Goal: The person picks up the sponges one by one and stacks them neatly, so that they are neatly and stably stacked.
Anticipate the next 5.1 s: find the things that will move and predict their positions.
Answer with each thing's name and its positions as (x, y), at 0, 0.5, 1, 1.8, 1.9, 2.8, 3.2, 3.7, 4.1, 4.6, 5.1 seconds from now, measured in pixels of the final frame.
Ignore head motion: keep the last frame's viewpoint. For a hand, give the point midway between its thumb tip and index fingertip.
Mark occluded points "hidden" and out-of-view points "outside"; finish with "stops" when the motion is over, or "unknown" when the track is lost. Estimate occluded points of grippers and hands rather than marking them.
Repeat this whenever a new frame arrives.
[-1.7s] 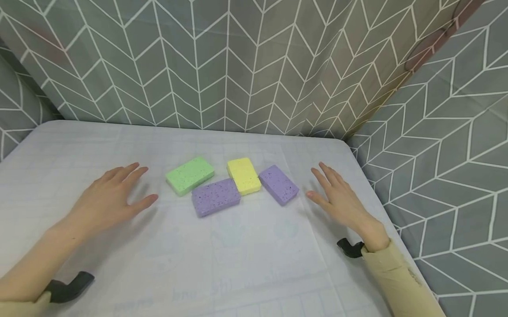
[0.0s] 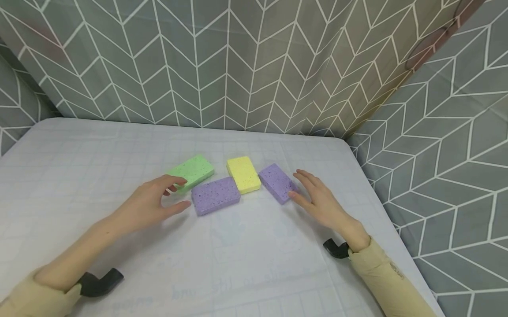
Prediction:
purple sponge: (216, 195) (216, 195) (216, 195) (216, 195) (217, 195) (218, 197) (219, 199) (224, 204) (227, 206) (232, 209) (234, 211)
left hand: (183, 194) (188, 196) (199, 196) (202, 199) (202, 199) (202, 199) (203, 200) (208, 205) (211, 208) (216, 211) (219, 213)

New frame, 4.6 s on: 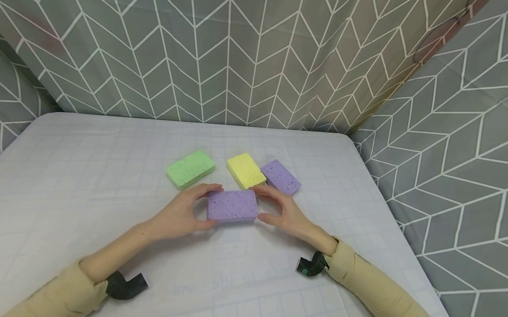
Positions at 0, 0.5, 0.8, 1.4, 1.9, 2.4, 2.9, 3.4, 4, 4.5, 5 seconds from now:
right hand: (253, 204) (250, 208) (249, 209) (250, 210) (248, 213) stops

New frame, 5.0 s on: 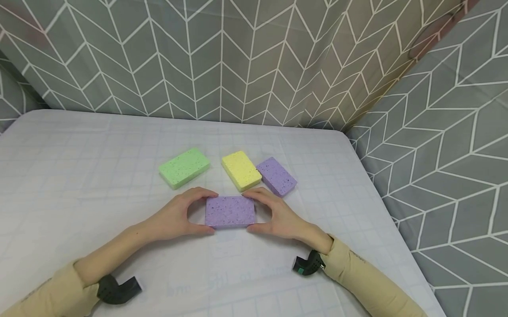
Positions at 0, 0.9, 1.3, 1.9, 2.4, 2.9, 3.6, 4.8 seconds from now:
right hand: (243, 213) (243, 213) (244, 211) (250, 202) (258, 191) (270, 180) (278, 175) (278, 179)

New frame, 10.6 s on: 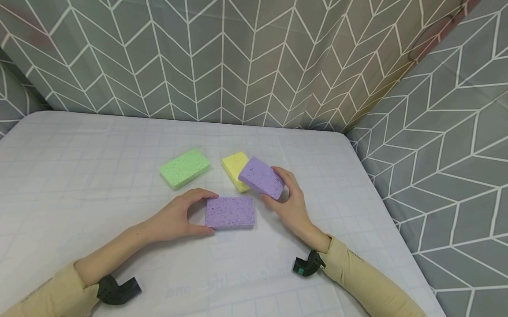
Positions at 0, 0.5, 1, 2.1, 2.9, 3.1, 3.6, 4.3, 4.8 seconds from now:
purple sponge: (230, 213) (230, 213) (230, 213) (230, 214) (229, 216) (229, 217) (229, 220) (230, 223) (230, 225)
purple sponge: (262, 179) (258, 180) (256, 182) (246, 191) (238, 201) (237, 204) (234, 209) stops
right hand: (266, 182) (263, 185) (262, 187) (252, 194) (242, 205) (241, 207) (238, 212) (235, 213) unknown

